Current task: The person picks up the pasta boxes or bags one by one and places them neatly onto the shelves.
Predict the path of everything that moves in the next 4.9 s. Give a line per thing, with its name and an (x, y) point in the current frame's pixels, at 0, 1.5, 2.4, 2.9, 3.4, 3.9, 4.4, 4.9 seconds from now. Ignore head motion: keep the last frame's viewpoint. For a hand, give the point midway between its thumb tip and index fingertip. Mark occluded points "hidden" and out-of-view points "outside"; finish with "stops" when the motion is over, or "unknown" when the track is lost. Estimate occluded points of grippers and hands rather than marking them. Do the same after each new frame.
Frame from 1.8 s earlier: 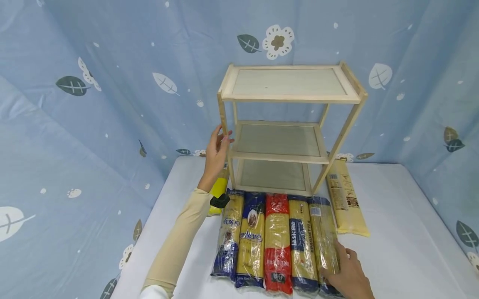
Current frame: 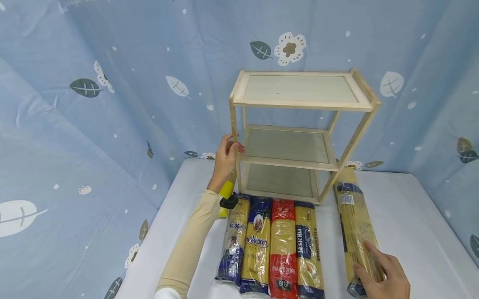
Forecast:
clear spaghetti bag with blue ends and barcode: (358, 238) (413, 174) (416, 107) (386, 86) (352, 86) (339, 90) (329, 90) (329, 90)
right hand: (363, 257) (427, 186) (434, 113) (403, 84) (362, 83) (342, 82) (332, 89) (323, 93)

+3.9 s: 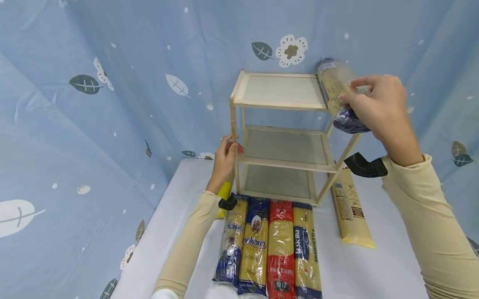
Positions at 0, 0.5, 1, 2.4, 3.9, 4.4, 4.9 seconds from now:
clear spaghetti bag with blue ends and barcode: (341, 93) (330, 93) (331, 92) (336, 96) stops
right hand: (344, 85) (334, 91) (325, 95) (368, 146) (358, 210) (349, 218) (349, 219)

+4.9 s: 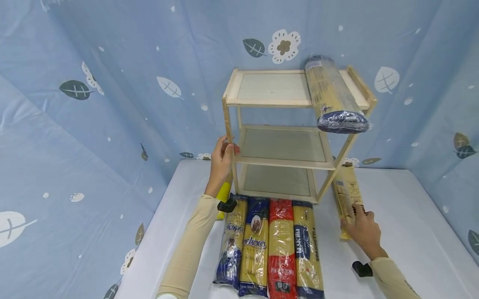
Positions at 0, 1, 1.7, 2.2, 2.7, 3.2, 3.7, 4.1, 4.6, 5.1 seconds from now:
cream-yellow noodle bag with brown print: (350, 200) (362, 205) (378, 190) (387, 182) (406, 169) (424, 142) (421, 95) (374, 74) (321, 70) (296, 74)
right hand: (350, 216) (366, 221) (386, 203) (397, 195) (420, 181) (452, 160) (450, 114) (403, 82) (341, 72) (315, 71)

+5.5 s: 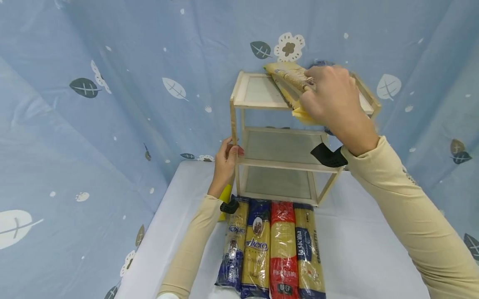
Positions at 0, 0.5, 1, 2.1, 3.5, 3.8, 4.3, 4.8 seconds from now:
cream-yellow noodle bag with brown print: (296, 89) (288, 92) (288, 91) (290, 97) stops
right hand: (310, 82) (279, 100) (269, 100) (278, 122) (306, 194) (306, 206) (309, 220) (309, 237)

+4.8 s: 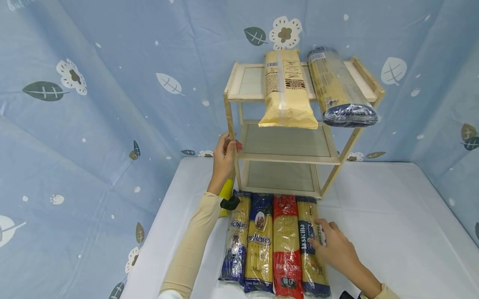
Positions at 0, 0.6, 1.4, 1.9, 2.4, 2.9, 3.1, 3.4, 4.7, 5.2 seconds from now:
La Sicilia spaghetti bag with navy label: (311, 243) (312, 243) (313, 244) (314, 245) (305, 237) (290, 231) (282, 228) (270, 224) (231, 124) (244, 71)
right hand: (312, 233) (310, 240) (313, 240) (314, 242) (303, 227) (288, 219) (280, 215) (270, 208) (235, 106) (239, 52)

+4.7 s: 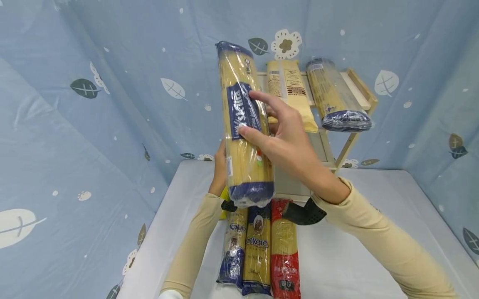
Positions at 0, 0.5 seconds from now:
La Sicilia spaghetti bag with navy label: (245, 122) (253, 77)
right hand: (243, 109) (247, 60)

